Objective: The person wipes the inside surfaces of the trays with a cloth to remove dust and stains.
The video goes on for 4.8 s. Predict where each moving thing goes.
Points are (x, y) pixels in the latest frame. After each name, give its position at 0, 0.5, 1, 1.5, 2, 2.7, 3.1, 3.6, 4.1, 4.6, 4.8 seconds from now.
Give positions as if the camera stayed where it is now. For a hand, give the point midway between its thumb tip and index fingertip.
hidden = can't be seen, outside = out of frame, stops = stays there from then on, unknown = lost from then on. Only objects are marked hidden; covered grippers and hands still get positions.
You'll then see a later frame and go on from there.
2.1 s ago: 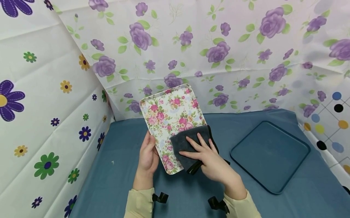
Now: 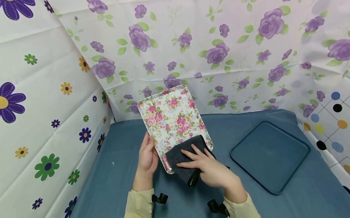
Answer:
floral pattern tray: (175, 128) (175, 128) (175, 128) (177, 128) (178, 129) (178, 141) (169, 151) (165, 155) stops
dark gray cloth: (189, 158) (198, 154) (198, 155) (188, 161) (185, 164) (214, 142) (241, 144) (254, 147) (249, 150) (246, 150) (246, 149)
left hand: (149, 129) (150, 129) (149, 129) (152, 129) (153, 129) (153, 133) (144, 141) (143, 145) (142, 145) (138, 145) (138, 144)
right hand: (189, 164) (197, 160) (195, 160) (188, 167) (187, 167) (220, 142) (247, 143) (260, 148) (255, 150) (250, 150) (252, 149)

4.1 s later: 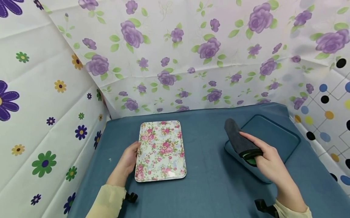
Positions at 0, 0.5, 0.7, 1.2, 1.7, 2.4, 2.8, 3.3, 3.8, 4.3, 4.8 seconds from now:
dark gray cloth: (241, 142) (237, 142) (238, 141) (266, 143) (295, 151) (297, 152) (298, 152) (297, 151) (291, 150) (270, 144) (251, 126)
dark teal tray: (262, 146) (262, 146) (262, 146) (262, 146) (262, 146) (265, 148) (258, 149) (253, 151) (241, 154) (231, 158) (212, 147)
left hand: (138, 141) (135, 141) (134, 140) (186, 126) (230, 131) (230, 138) (227, 136) (227, 135) (219, 140) (207, 143) (189, 139)
right hand: (246, 142) (242, 142) (243, 142) (270, 142) (301, 151) (304, 150) (306, 150) (303, 148) (298, 147) (274, 139) (256, 126)

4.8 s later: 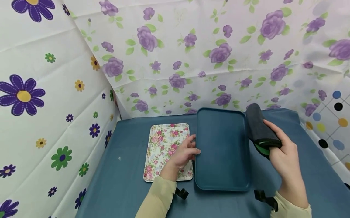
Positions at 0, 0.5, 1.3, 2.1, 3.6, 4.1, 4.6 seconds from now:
dark gray cloth: (261, 130) (248, 119) (226, 124) (223, 129) (228, 128) (237, 126) (240, 127)
dark teal tray: (223, 149) (220, 141) (225, 141) (228, 139) stops
right hand: (266, 130) (254, 124) (225, 132) (218, 135) (224, 133) (233, 132) (235, 131)

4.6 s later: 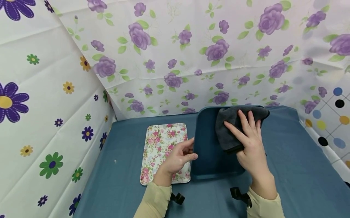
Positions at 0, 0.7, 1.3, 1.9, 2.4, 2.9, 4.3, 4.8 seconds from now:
dark gray cloth: (238, 128) (235, 128) (222, 131) (215, 135) (224, 132) (238, 128) (213, 140) (212, 139)
dark teal tray: (226, 143) (225, 143) (226, 144) (224, 141) (226, 143) (226, 144) (219, 138) (219, 137)
right hand: (233, 133) (231, 134) (217, 137) (211, 142) (220, 138) (234, 135) (212, 146) (211, 144)

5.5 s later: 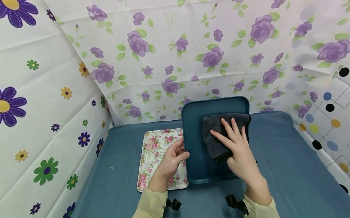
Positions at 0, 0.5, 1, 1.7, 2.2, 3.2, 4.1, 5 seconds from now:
dark gray cloth: (225, 135) (222, 135) (211, 141) (207, 144) (208, 144) (214, 141) (221, 137) (218, 138)
dark teal tray: (216, 140) (216, 140) (215, 138) (214, 138) (214, 137) (213, 136) (210, 134) (209, 135)
right hand: (223, 140) (220, 141) (208, 147) (206, 149) (209, 151) (214, 147) (220, 143) (216, 144)

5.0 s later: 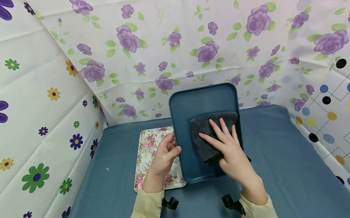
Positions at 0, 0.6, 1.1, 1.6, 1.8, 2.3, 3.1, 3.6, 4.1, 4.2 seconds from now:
dark gray cloth: (215, 136) (206, 140) (201, 143) (199, 144) (201, 143) (210, 139) (204, 145) (198, 148) stops
dark teal tray: (206, 133) (206, 133) (206, 132) (206, 132) (205, 131) (201, 129) (200, 129) (200, 126) stops
left hand: (181, 135) (180, 135) (180, 133) (179, 133) (178, 133) (175, 133) (174, 132) stops
right hand: (213, 142) (204, 146) (199, 149) (197, 149) (199, 149) (209, 144) (201, 149) (196, 154) stops

